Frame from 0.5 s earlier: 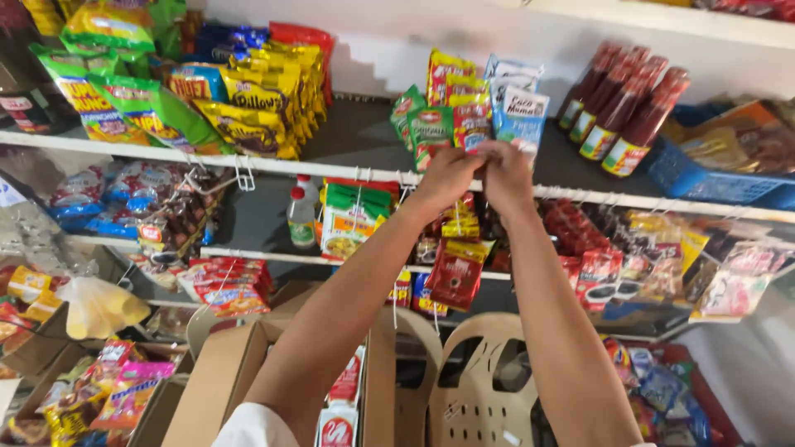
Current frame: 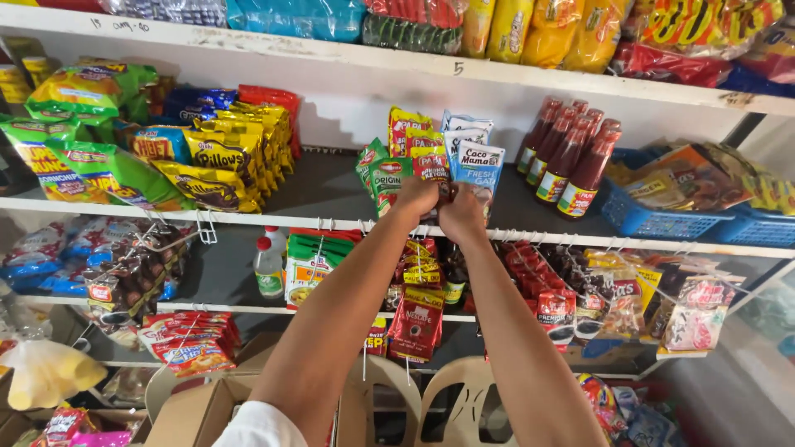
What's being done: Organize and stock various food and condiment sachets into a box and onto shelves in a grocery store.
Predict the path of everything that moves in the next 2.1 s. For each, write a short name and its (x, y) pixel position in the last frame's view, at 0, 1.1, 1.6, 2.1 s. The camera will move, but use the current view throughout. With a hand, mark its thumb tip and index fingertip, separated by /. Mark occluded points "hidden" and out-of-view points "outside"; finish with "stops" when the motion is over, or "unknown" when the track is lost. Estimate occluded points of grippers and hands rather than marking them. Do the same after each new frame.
red and yellow banana ketchup pouch: (431, 176) (272, 276) (102, 397) outside
left hand: (438, 177)/(441, 182) (247, 230)/(279, 244) (77, 367)/(105, 352) outside
right hand: (443, 197)/(453, 183) (259, 344)/(281, 294) outside/(162, 394) outside

